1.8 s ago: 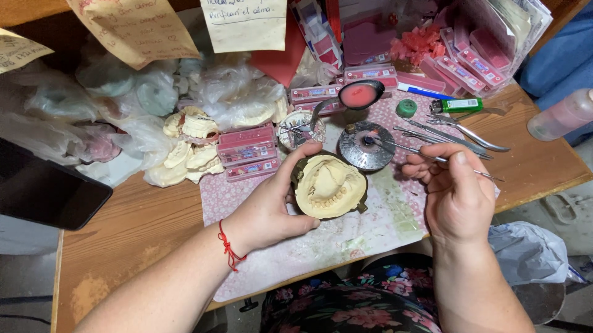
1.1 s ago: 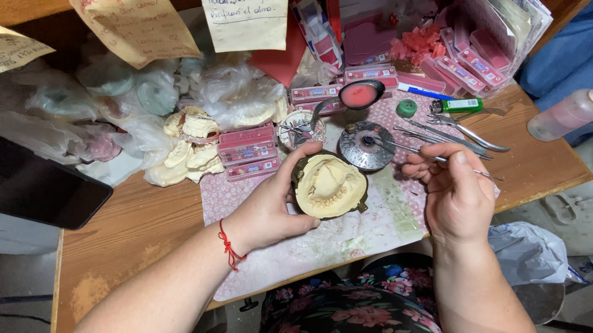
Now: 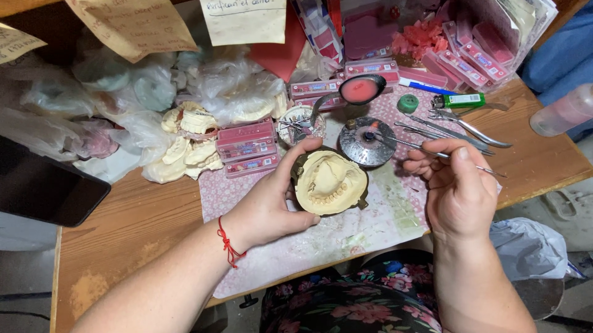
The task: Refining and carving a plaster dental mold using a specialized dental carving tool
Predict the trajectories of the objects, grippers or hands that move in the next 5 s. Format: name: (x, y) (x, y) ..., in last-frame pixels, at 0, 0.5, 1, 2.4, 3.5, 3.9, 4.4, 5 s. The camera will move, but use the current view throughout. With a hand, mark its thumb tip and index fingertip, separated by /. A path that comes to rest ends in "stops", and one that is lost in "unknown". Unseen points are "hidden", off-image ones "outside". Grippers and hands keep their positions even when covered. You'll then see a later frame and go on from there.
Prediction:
metal dental carving tool: (440, 154) (440, 155) (429, 181) (439, 153) stops
right hand: (457, 151)/(430, 147) (457, 150)/(430, 148) (440, 179)/(424, 178) (453, 151)/(431, 145) stops

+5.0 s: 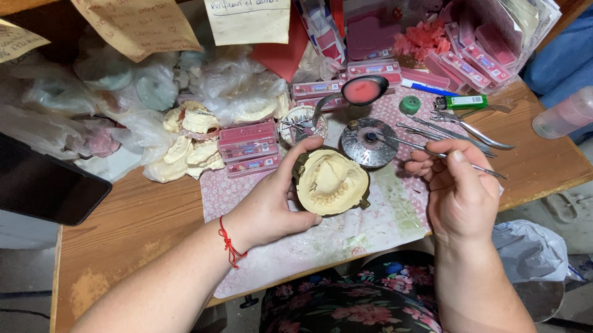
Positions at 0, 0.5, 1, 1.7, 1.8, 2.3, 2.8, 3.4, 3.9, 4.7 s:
metal dental carving tool: (442, 155) (442, 155) (442, 156) (442, 155) (442, 155) (442, 155) (440, 191) (404, 223) (404, 221) (386, 213)
right hand: (452, 154)/(433, 147) (452, 154)/(433, 147) (451, 153)/(432, 147) (452, 153)/(433, 147) (452, 153)/(433, 147) (452, 153)/(433, 147) (475, 197)/(443, 189) (418, 226)/(400, 222) (418, 224)/(401, 221) (373, 204)/(371, 218)

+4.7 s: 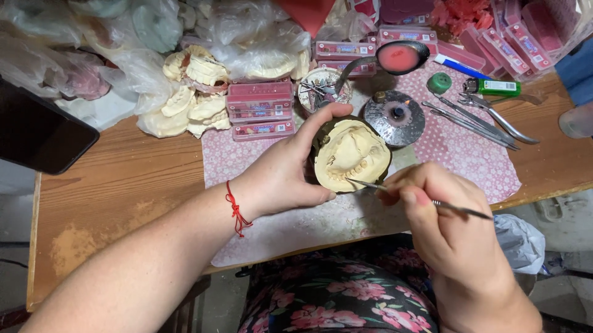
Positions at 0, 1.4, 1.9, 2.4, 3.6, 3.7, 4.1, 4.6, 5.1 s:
metal dental carving tool: (420, 199) (416, 164) (423, 178) (416, 221) (472, 136) (474, 135) (478, 139) stops
left hand: (327, 194)/(350, 111) (327, 196)/(349, 116) (325, 196)/(348, 117) (324, 197)/(350, 118) (320, 198)/(344, 119) (321, 199)/(338, 116) (322, 201)/(340, 120) stops
right hand: (410, 188)/(398, 202) (398, 157)/(374, 170) (418, 166)/(387, 174) (424, 229)/(383, 211) (492, 127)/(462, 127) (494, 127)/(464, 126) (498, 133)/(466, 128) stops

